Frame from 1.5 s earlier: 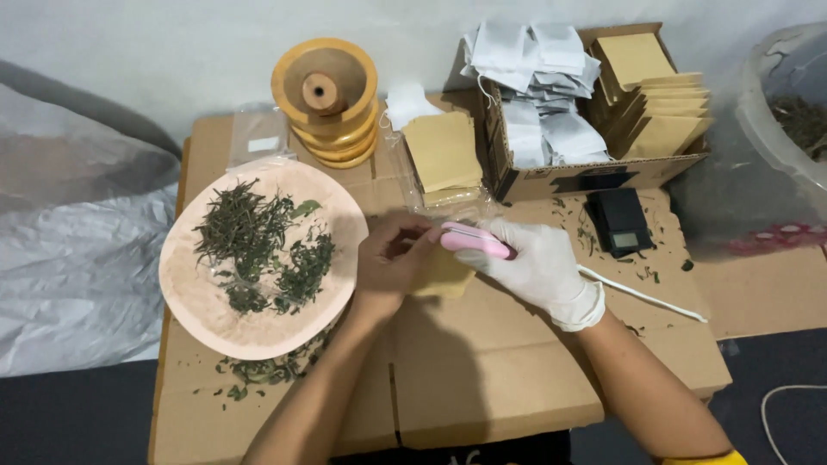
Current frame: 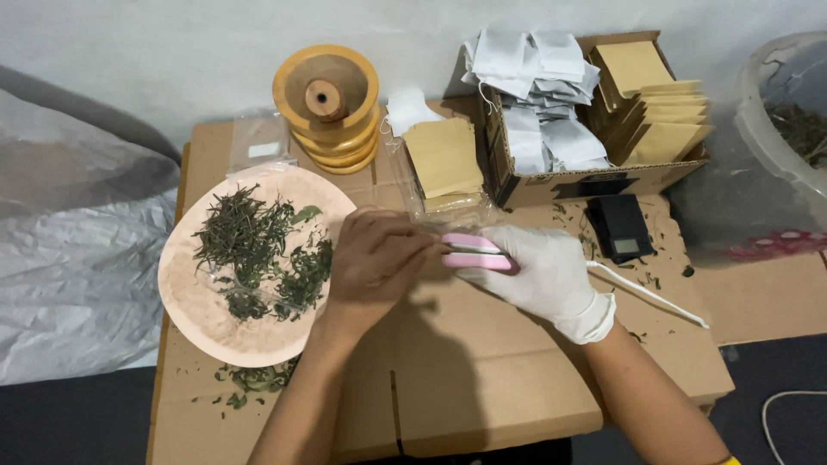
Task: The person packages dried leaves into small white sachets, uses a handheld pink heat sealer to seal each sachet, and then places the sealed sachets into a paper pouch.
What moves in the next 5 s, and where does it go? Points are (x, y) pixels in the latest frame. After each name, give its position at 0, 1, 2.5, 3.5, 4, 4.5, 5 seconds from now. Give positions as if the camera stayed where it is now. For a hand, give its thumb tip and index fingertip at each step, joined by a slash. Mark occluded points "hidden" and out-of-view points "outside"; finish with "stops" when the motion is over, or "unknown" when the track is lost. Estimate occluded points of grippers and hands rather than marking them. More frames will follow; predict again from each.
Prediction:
pink heat sealer: (481, 253) (487, 229) (498, 223) (483, 237) (475, 237) (471, 239) (480, 227)
brown paper pouch: (439, 248) (424, 197) (421, 204) (403, 213) stops
left hand: (435, 249)/(433, 241) (448, 240)/(445, 236) (455, 246)/(458, 270) (427, 227)/(434, 249) (428, 224)/(443, 253) (435, 235)/(444, 258) (443, 250)/(450, 274)
right hand: (452, 265)/(473, 245) (472, 240)/(476, 257) (476, 227)/(492, 224) (455, 240)/(477, 221) (460, 241)/(479, 232) (457, 241)/(476, 230) (460, 226)/(488, 224)

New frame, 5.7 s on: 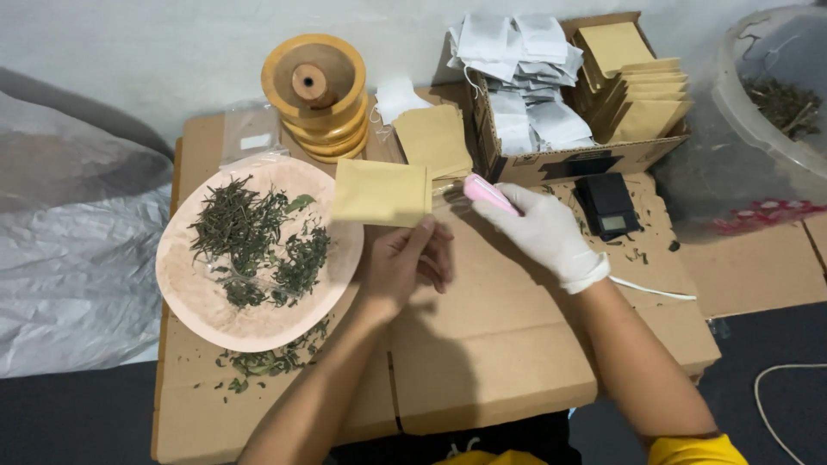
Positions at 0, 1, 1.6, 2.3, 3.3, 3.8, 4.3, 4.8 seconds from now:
pink heat sealer: (492, 198) (470, 217) (459, 210) (465, 235) (506, 236) stops
brown paper pouch: (381, 192) (402, 201) (386, 218) (365, 202) (460, 196) (488, 195) (661, 72) (683, 72)
left hand: (431, 220)/(453, 240) (435, 220)/(455, 249) (431, 236)/(442, 259) (423, 219)/(444, 248) (426, 212)/(431, 206) (447, 233)/(443, 226) (581, 125)/(573, 77) (628, 117)/(620, 115)
right hand: (474, 204)/(484, 192) (457, 217)/(460, 198) (445, 208)/(460, 202) (441, 259)/(450, 211) (493, 232)/(494, 223) (514, 206)/(508, 210) (676, 81)/(696, 60) (689, 54)/(686, 43)

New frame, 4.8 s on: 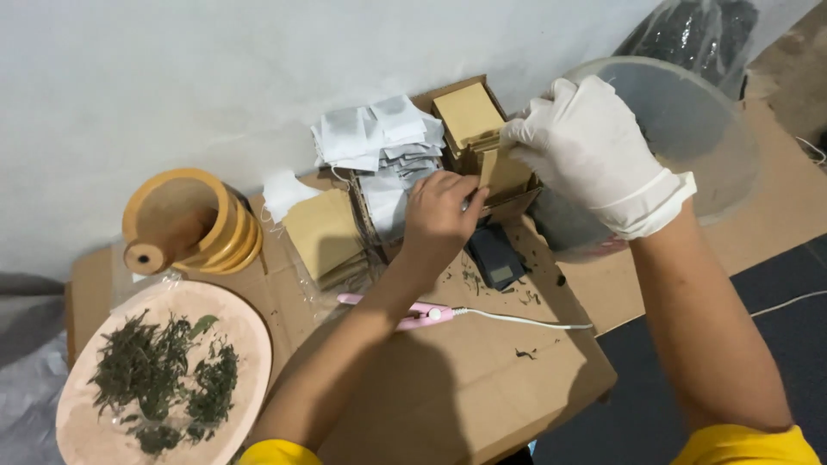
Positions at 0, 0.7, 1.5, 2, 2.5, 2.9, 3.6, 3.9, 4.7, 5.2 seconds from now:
brown paper pouch: (501, 168) (499, 183) (495, 198) (492, 209) stops
white sachet with string: hidden hidden hidden hidden hidden hidden (355, 140) (328, 153) (318, 330) (326, 338)
left hand: (484, 191)/(481, 185) (482, 196)/(476, 192) (472, 202)/(469, 187) (333, 336)/(376, 327) (354, 379)/(373, 358) (352, 382)/(356, 371) (326, 335)/(338, 319) (316, 344)/(330, 323) (325, 324)/(338, 321) (327, 331)/(337, 325)
right hand: (512, 140)/(508, 130) (511, 181)/(511, 173) (499, 194)/(507, 184) (351, 352)/(349, 341) (349, 369)/(354, 353) (375, 365)/(379, 353) (364, 142)/(362, 155) (348, 119)/(351, 124) (364, 284)/(359, 285) (341, 319)/(341, 318)

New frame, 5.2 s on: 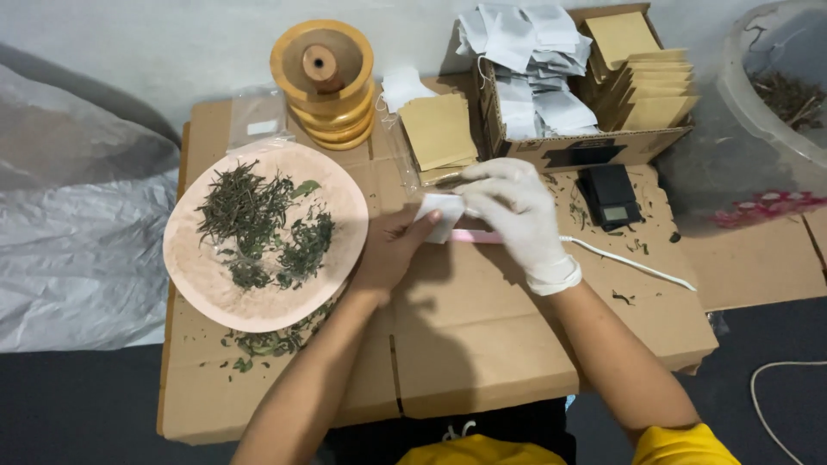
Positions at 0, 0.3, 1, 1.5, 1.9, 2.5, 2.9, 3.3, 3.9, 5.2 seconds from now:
pink heat sealer: (481, 235) (481, 235) (481, 235) (481, 235) (481, 235) (480, 224) (487, 187) (455, 216) (462, 217) (462, 224)
white sachet with string: (439, 216) (437, 214) (429, 212) (441, 203) (453, 200) (404, 196) (403, 193) (435, 203) (425, 225) (419, 232)
left hand: (441, 210)/(447, 211) (434, 210)/(440, 203) (430, 205)/(436, 201) (434, 217)/(438, 195) (463, 254)/(434, 167) (415, 203)/(415, 198) (408, 193)/(418, 189) (431, 205)/(433, 207) (442, 224)/(453, 222) (441, 234)/(450, 237)
right hand: (464, 196)/(464, 196) (495, 177)/(490, 161) (487, 184)/(489, 180) (467, 210)/(454, 225) (469, 213)/(477, 223) (464, 245)/(482, 183) (484, 209)/(488, 184) (430, 249)/(441, 184) (450, 231)/(463, 199) (450, 237)/(464, 209)

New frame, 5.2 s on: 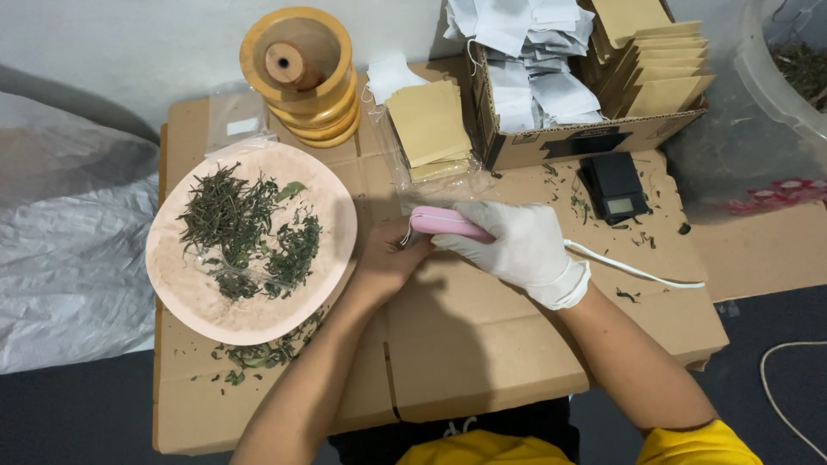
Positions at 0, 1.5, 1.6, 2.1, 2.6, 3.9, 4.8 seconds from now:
pink heat sealer: (454, 223) (455, 225) (456, 224) (454, 225) (453, 222) (466, 246) (453, 246)
white sachet with string: (410, 234) (411, 237) (412, 235) hidden hidden hidden (455, 268)
left hand: (432, 235)/(443, 237) (434, 236)/(448, 235) (433, 237)/(446, 229) (442, 233)/(441, 207) (440, 229)/(435, 207) (468, 259)/(459, 250) (461, 253)/(445, 266)
right hand: (441, 239)/(454, 209) (446, 240)/(460, 215) (448, 238)/(463, 210) (444, 239)/(462, 217) (460, 217)/(468, 210) (488, 207)/(503, 233) (459, 221)/(477, 234)

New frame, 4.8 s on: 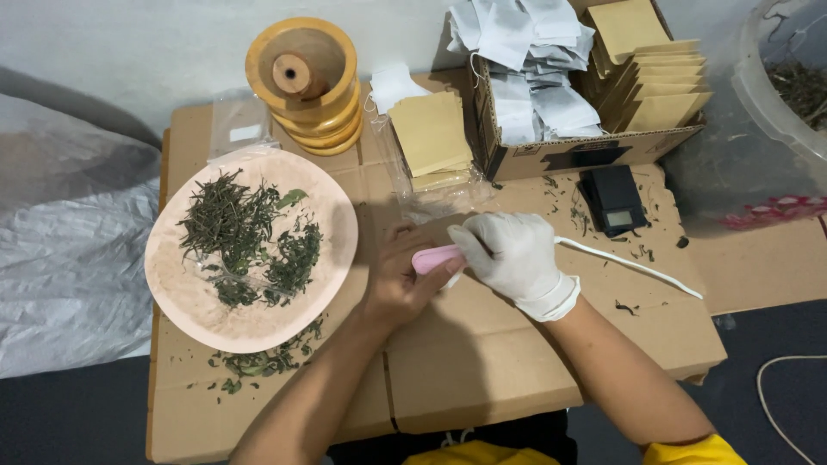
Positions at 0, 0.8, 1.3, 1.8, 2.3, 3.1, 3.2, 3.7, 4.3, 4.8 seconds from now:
right hand: (458, 231)/(476, 244) (459, 240)/(486, 258) stops

